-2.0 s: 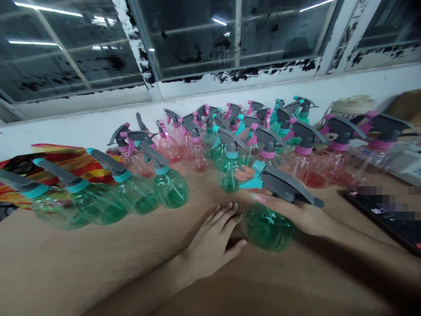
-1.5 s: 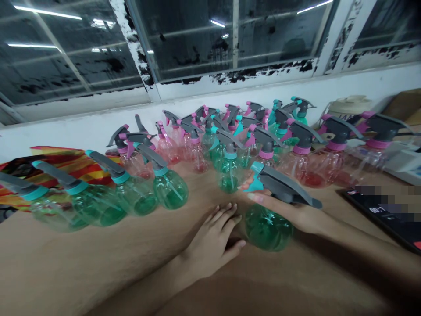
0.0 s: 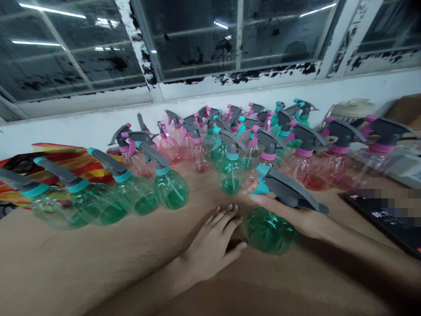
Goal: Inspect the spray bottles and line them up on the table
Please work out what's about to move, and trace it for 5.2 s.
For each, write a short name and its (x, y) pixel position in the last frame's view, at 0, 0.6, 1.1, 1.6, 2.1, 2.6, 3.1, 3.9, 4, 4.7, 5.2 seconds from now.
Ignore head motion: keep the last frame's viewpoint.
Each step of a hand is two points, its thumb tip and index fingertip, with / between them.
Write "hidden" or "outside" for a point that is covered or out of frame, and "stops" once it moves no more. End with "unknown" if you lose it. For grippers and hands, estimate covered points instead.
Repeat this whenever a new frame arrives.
green spray bottle: (272, 221) (273, 221) (273, 221) (241, 213) (204, 187) (201, 180) stops
green spray bottle: (232, 170) (232, 170) (232, 170) (232, 170) (232, 170) (232, 170) (232, 170) (232, 182) (239, 192) (285, 262) (287, 244)
left hand: (246, 247)/(245, 221) (244, 248)/(244, 220) (244, 245)/(243, 221) (218, 253)/(220, 231) (205, 258)/(209, 234) (206, 259)/(207, 232) (206, 257)/(207, 230) (204, 254)/(206, 228) (203, 252)/(206, 227) (290, 314)/(270, 232) (282, 293)/(264, 217)
right hand: (254, 201)/(246, 197) (257, 204)/(251, 187) (274, 234)/(268, 186) (244, 230)/(246, 196) (199, 195)/(210, 171) (194, 186)/(206, 165) (238, 173)/(243, 168) (226, 180)/(243, 168) unknown

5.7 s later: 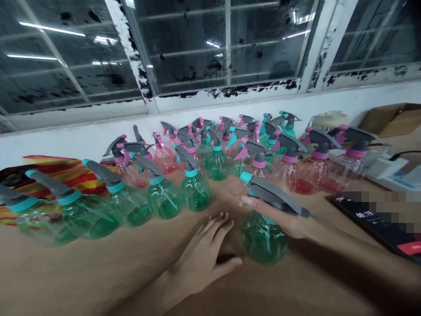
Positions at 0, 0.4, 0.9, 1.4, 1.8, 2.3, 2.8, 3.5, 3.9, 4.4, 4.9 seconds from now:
right hand: (247, 201)/(250, 210) (244, 203)/(238, 197) (245, 209)/(237, 192) (249, 207)/(248, 212) (247, 211)/(239, 201) (245, 212)/(233, 200) unknown

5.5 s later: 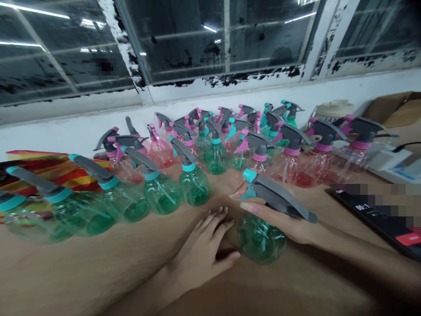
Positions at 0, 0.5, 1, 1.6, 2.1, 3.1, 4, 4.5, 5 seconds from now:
green spray bottle: (262, 229) (265, 235) (264, 231) (256, 224) (225, 186) (225, 177) stops
pink spray bottle: (259, 166) (259, 166) (259, 166) (259, 166) (259, 166) (256, 172) (287, 223) (284, 219) (267, 223)
left hand: (237, 256)/(234, 222) (236, 256)/(233, 222) (237, 257)/(234, 225) (230, 244)/(226, 228) (231, 246)/(225, 232) (227, 241)/(228, 224) stops
right hand: (242, 206)/(238, 201) (241, 211)/(239, 207) (258, 237)/(253, 208) (261, 237)/(267, 212) (225, 191)/(236, 172) (259, 171)/(267, 157) (295, 224)/(296, 183) (283, 195)/(270, 188) (254, 208)/(249, 204)

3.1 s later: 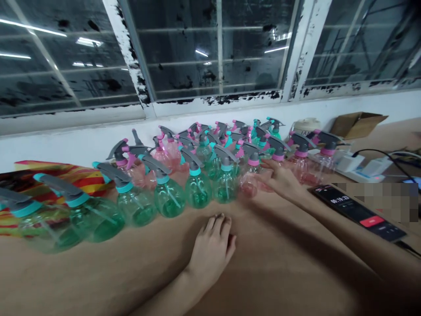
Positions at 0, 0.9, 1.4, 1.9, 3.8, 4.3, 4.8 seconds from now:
pink spray bottle: (251, 176) (280, 214) (278, 211) (265, 214) hidden hidden (268, 216)
right hand: (254, 173)/(260, 162) (285, 211)/(284, 180) (275, 189)/(264, 185) (253, 200)/(249, 199) unknown

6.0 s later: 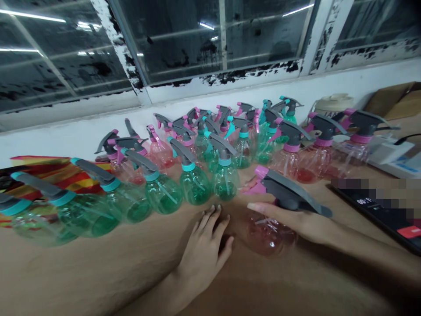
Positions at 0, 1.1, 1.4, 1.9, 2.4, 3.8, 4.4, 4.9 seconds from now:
pink spray bottle: (272, 224) (273, 223) (275, 226) (277, 229) (273, 225) (257, 173) (255, 170) (255, 170)
right hand: (249, 205)/(251, 214) (253, 200)/(250, 199) (253, 202)/(247, 194) (254, 204)/(250, 198) (263, 226)/(262, 179) (260, 169)/(262, 160) (294, 163)/(293, 160) (281, 157)/(289, 150)

